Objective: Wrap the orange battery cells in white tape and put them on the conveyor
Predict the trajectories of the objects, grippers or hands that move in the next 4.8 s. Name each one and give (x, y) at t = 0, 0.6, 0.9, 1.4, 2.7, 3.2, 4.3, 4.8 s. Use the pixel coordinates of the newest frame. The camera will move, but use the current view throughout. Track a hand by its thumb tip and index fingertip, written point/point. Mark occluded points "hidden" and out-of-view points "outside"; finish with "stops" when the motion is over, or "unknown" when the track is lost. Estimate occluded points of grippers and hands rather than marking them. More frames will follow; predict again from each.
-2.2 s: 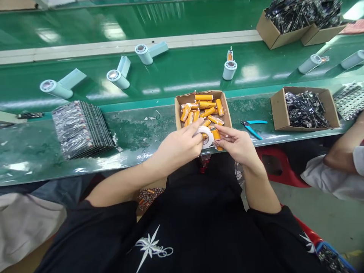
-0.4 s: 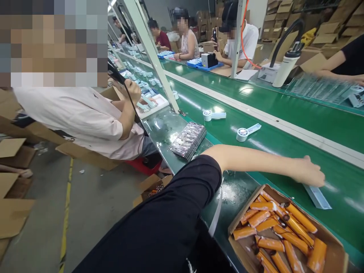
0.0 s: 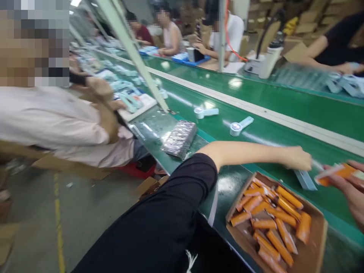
white tape roll: hidden hidden hidden (201, 166) (206, 189) (225, 210) (238, 232) (242, 212)
orange battery cell: hidden (324, 178) (324, 181) hidden (344, 234) stops
orange battery cell: hidden hidden hidden hidden hidden hidden (256, 260) (280, 260)
light blue fan housing: hidden (313, 181) (318, 182) (315, 179) (330, 215) stops

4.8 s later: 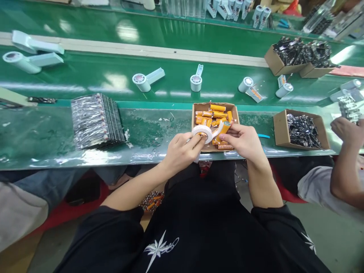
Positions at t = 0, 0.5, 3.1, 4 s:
white tape roll: (202, 134) (195, 151) (175, 129) (195, 163)
orange battery cell: (224, 131) (302, 113) (240, 90) (240, 90)
left hand: (199, 143)/(207, 137) (192, 151)/(193, 150) (176, 139)/(175, 136) (189, 169)/(196, 167)
right hand: (219, 136)/(219, 127) (284, 115)/(288, 108) unknown

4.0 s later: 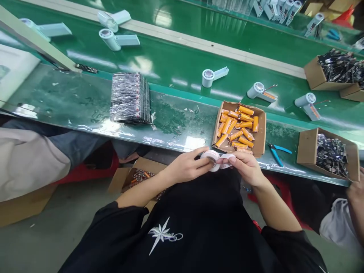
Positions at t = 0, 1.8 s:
white tape roll: (210, 160) (221, 150)
left hand: (206, 164)/(214, 164) (216, 161)/(235, 161)
right hand: (230, 158)/(221, 163) (252, 124)/(252, 113)

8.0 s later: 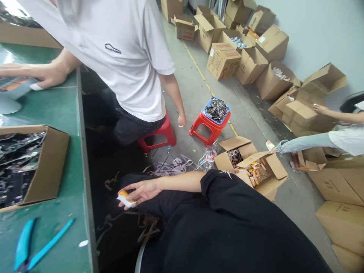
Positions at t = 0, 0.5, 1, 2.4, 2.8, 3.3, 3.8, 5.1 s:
orange battery cell: (126, 198) (123, 201) (61, 242) hidden hidden hidden hidden hidden
right hand: (126, 202)/(120, 195) (125, 205)/(119, 197) (78, 241)/(82, 209) outside outside outside outside outside

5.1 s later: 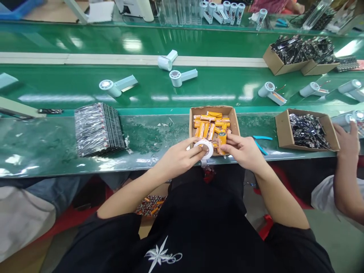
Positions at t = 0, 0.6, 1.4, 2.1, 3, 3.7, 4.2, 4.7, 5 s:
white tape roll: (204, 149) (217, 152) (164, 137) hidden hidden hidden (184, 146) (177, 152) (173, 155)
orange battery cell: (222, 143) (227, 133) (292, 138) (252, 95) hidden (265, 95) stops
light blue fan housing: (181, 77) (181, 77) (195, 74) (234, 100) hidden (255, 95) stops
left hand: (197, 153)/(207, 152) (217, 160)/(222, 158) (197, 83)/(195, 78) (227, 106)/(228, 106) (242, 96)/(238, 98) unknown
right hand: (218, 145)/(215, 142) (232, 130)/(230, 126) (293, 142)/(302, 141) (245, 101)/(250, 93) (230, 104)/(233, 105) (237, 171)/(234, 166) (194, 171)/(195, 164) (211, 140)/(211, 136) (209, 133)/(213, 129)

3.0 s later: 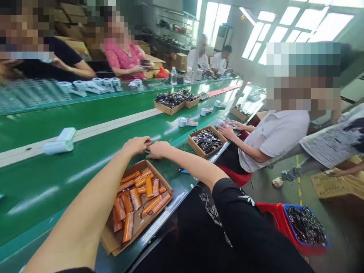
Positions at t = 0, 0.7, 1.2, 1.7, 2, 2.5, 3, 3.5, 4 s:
white tape roll: hidden hidden (69, 269) outside outside (100, 263) (128, 252) (130, 254) (132, 240)
orange battery cell: hidden hidden hidden hidden hidden (142, 207) (153, 215) (154, 224) (153, 214)
right hand: (142, 154)/(146, 153) (178, 211)/(176, 207) outside/(117, 262) (135, 206)/(135, 200) (131, 198)/(133, 191) (133, 222)/(139, 197) (141, 231)/(139, 210) (141, 235)/(136, 220) (147, 220)/(143, 203)

